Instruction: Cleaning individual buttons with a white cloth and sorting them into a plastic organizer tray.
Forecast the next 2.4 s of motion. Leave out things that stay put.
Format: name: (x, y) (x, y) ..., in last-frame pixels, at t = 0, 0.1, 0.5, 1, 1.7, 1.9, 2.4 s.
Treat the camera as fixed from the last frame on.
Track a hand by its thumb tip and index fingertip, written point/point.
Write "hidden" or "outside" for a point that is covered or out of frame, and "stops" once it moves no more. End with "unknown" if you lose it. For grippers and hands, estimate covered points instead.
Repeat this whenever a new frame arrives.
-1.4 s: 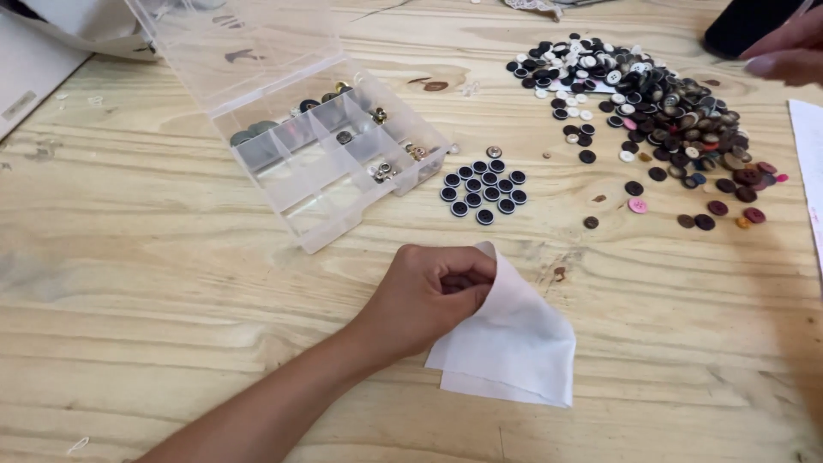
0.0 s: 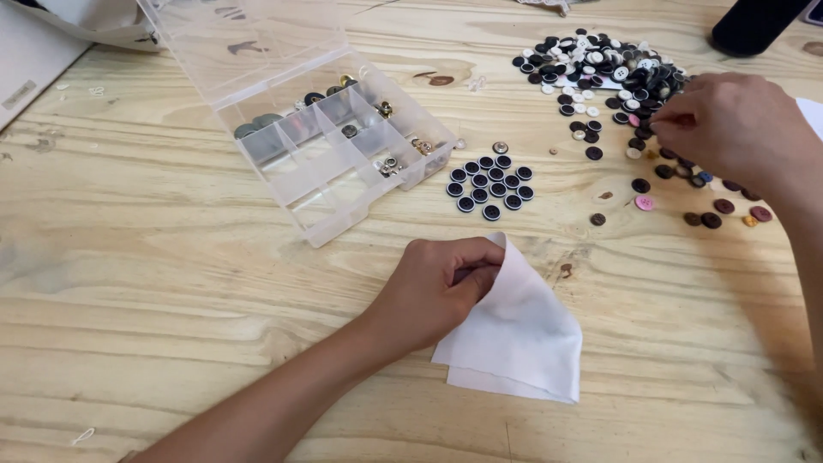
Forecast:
white cloth: (517, 334) (517, 334) (517, 338) (510, 328) (520, 296) (507, 289) (504, 289)
black button with white rim: hidden (609, 139) (522, 298) (511, 275) (519, 257) stops
left hand: (493, 273)/(510, 282) (493, 271)/(513, 276) (485, 279)/(492, 297) (516, 287)/(520, 275) (483, 299)/(525, 255) (504, 272)/(517, 255) (498, 270)/(508, 253)
right hand: (660, 125)/(657, 126) (625, 149)/(618, 140) (559, 311)/(534, 296) (557, 309)/(523, 286) (556, 291)/(529, 259) (567, 295)/(524, 264) (567, 298)/(524, 264)

